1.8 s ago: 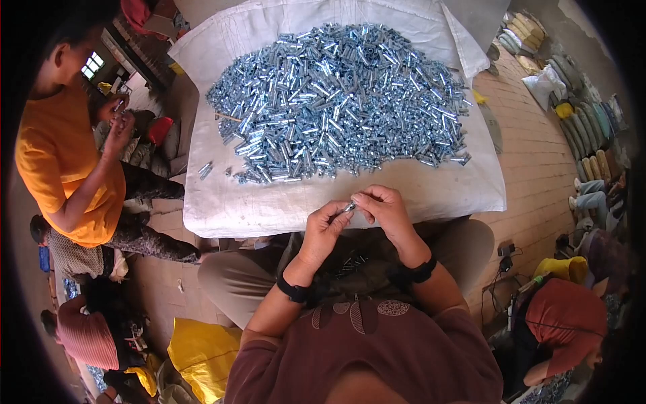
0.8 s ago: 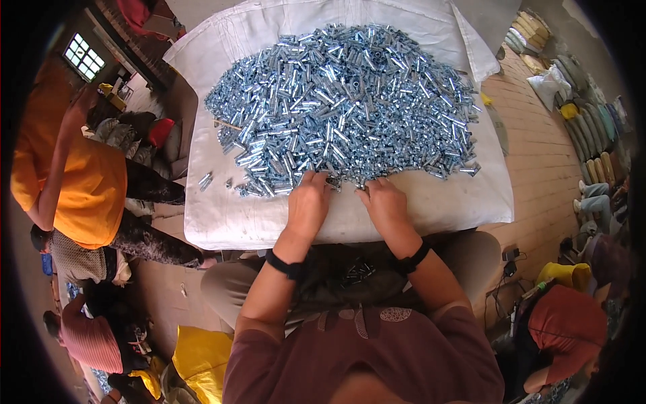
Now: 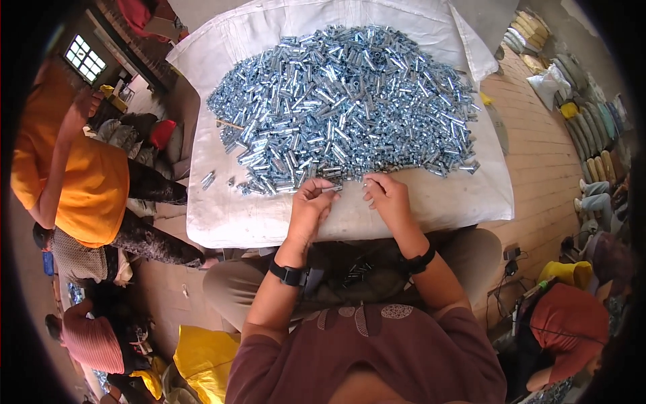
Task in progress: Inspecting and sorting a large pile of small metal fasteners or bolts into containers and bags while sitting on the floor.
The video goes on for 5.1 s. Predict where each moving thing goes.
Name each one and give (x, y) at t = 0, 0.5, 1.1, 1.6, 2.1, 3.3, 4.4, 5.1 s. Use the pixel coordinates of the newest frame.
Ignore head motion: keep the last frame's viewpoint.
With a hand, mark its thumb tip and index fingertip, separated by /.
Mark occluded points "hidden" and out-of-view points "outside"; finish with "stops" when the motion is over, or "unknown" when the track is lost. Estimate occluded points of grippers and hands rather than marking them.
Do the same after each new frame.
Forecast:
silver anchor sleeve: (331, 189) (359, 207) (357, 213) hidden hidden hidden hidden hidden
silver anchor sleeve: hidden hidden hidden hidden hidden hidden (329, 205) (361, 213)
left hand: (332, 193)/(331, 188) (352, 210)/(355, 206) (350, 215)/(353, 214) (331, 182)/(329, 175) (338, 201)/(337, 197) (342, 197)/(339, 188) (327, 208)/(324, 202) (355, 219)/(355, 219)
right hand: (368, 184)/(366, 179) (369, 198)/(365, 204) (362, 215)/(364, 212) (363, 188)/(371, 185) (365, 189)/(361, 188) (388, 183)/(393, 178) (384, 187)/(384, 182) (370, 202)/(365, 208)

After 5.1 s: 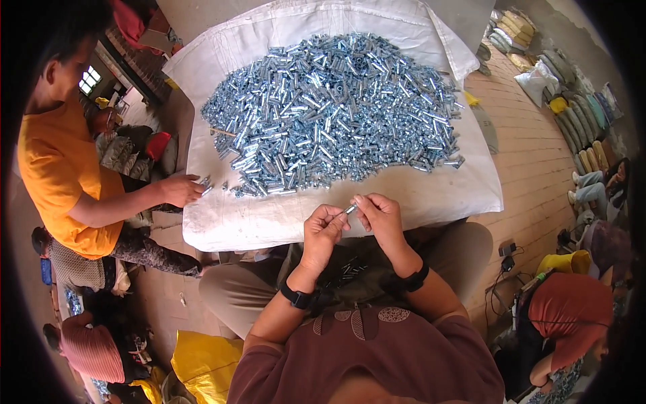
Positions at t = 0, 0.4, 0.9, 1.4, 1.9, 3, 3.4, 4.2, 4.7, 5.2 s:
silver anchor sleeve: (349, 210) (348, 214) (362, 235) hidden hidden hidden hidden hidden hidden hidden
silver anchor sleeve: hidden hidden hidden hidden (348, 206) (348, 215) (349, 220) hidden hidden hidden
silver anchor sleeve: hidden hidden hidden hidden hidden hidden hidden hidden (334, 196) (350, 212)
left hand: (344, 215)/(344, 216) (344, 216)/(345, 218) (352, 223)/(353, 221) (320, 167)/(320, 161) (347, 211)/(347, 204) (348, 221)/(350, 218) (348, 225)/(350, 220) (321, 185)/(315, 182) (332, 202)/(329, 197) (348, 219)/(349, 216)
right hand: (358, 199)/(353, 205) (354, 205)/(358, 207) (365, 193)/(373, 190) (364, 180)/(367, 175) (360, 197)/(355, 197) (355, 208)/(355, 210) (356, 213)/(361, 215) (373, 178)/(380, 176) (359, 192)/(358, 189) (356, 203)/(357, 209)

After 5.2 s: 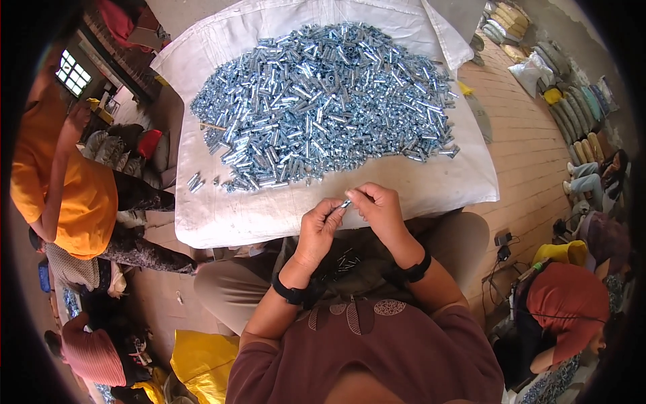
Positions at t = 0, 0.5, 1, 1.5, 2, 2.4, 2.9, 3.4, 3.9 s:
silver anchor sleeve: hidden hidden hidden (308, 175) (338, 199) (342, 206) (355, 228) hidden hidden
left hand: (342, 212)/(343, 209) (340, 208)/(344, 207) (306, 177)/(300, 171) (308, 177)/(305, 171) (337, 206)/(336, 201) (340, 210)/(340, 207) (342, 217)/(338, 213) (294, 173)/(293, 167) (309, 177)/(304, 173)
right hand: (350, 195)/(351, 200) (343, 202)/(346, 201) (360, 172)/(365, 168) (365, 170)/(365, 166) (349, 189)/(346, 193) (348, 197)/(355, 198) (357, 177)/(365, 173) (356, 173)/(364, 169) (354, 174)/(353, 172)

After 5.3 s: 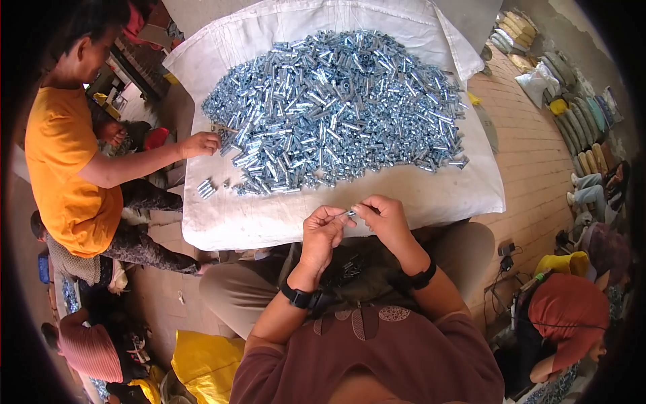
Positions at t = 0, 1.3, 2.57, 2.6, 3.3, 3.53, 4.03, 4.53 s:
silver anchor sleeve: hidden hidden hidden hidden hidden hidden (322, 201) (344, 217)
left hand: (343, 215)/(345, 214) (339, 210)/(340, 209) (342, 218)/(345, 216) (342, 218)/(345, 216) (307, 180)/(301, 177) (310, 176)/(308, 174) (322, 207)/(320, 203) (346, 222)/(343, 219)
right hand: (356, 209)/(361, 211) (354, 207)/(352, 200) (355, 213)/(353, 209) (354, 214)/(353, 209) (347, 185)/(356, 180) (356, 185)/(363, 181) (350, 188)/(351, 184) (355, 209)/(353, 206)

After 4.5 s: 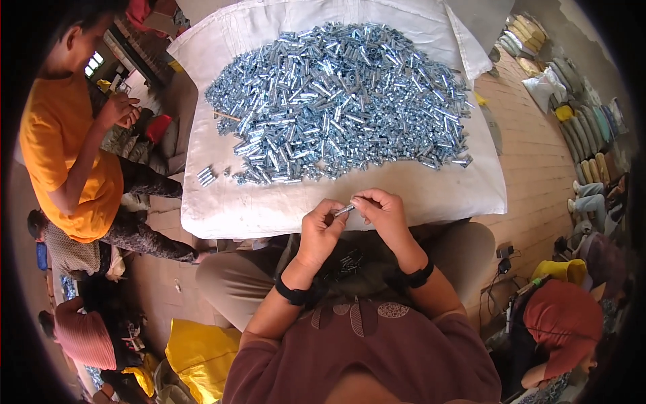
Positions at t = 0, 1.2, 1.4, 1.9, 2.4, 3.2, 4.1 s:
left hand: (346, 216)/(343, 213) (345, 223)/(350, 220) (343, 218)/(348, 217) (340, 166)/(333, 160) (332, 182)/(331, 186) (324, 155)/(326, 152) (339, 227)/(337, 223)
right hand: (355, 203)/(354, 200) (348, 215)/(356, 215) (346, 215)/(351, 214) (359, 176)/(368, 172) (365, 184)/(363, 178) (360, 210)/(355, 210) (357, 219)/(350, 216)

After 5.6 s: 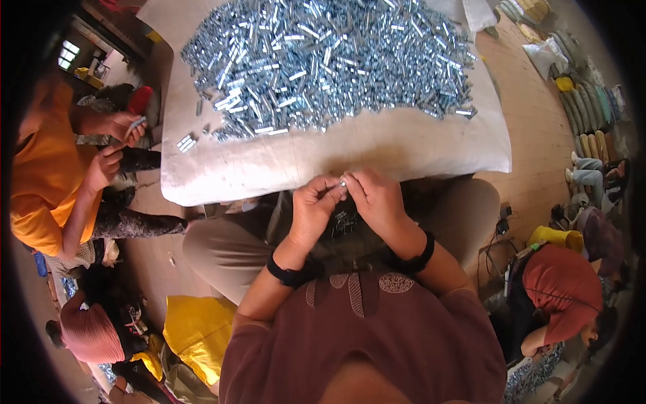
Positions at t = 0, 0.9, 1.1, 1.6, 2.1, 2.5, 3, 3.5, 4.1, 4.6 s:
silver anchor sleeve: (342, 184) (339, 202) (338, 205) hidden hidden hidden hidden hidden hidden hidden
left hand: (342, 188)/(343, 186) (340, 205)/(340, 203) (340, 205)/(340, 203) (361, 266)/(354, 253) (358, 273)/(363, 255) (355, 269)/(361, 253) (354, 272)/(364, 253) (360, 268)/(362, 241) (359, 273)/(370, 252) (359, 271)/(366, 251)
right hand: (348, 180)/(351, 178) (342, 200)/(347, 197) (342, 205)/(346, 202) (366, 242)/(368, 239) (386, 240)/(388, 240) (385, 241)/(390, 239) (365, 244)/(365, 240) (372, 245)/(377, 244) (375, 209)/(376, 200) (373, 242)/(372, 235)

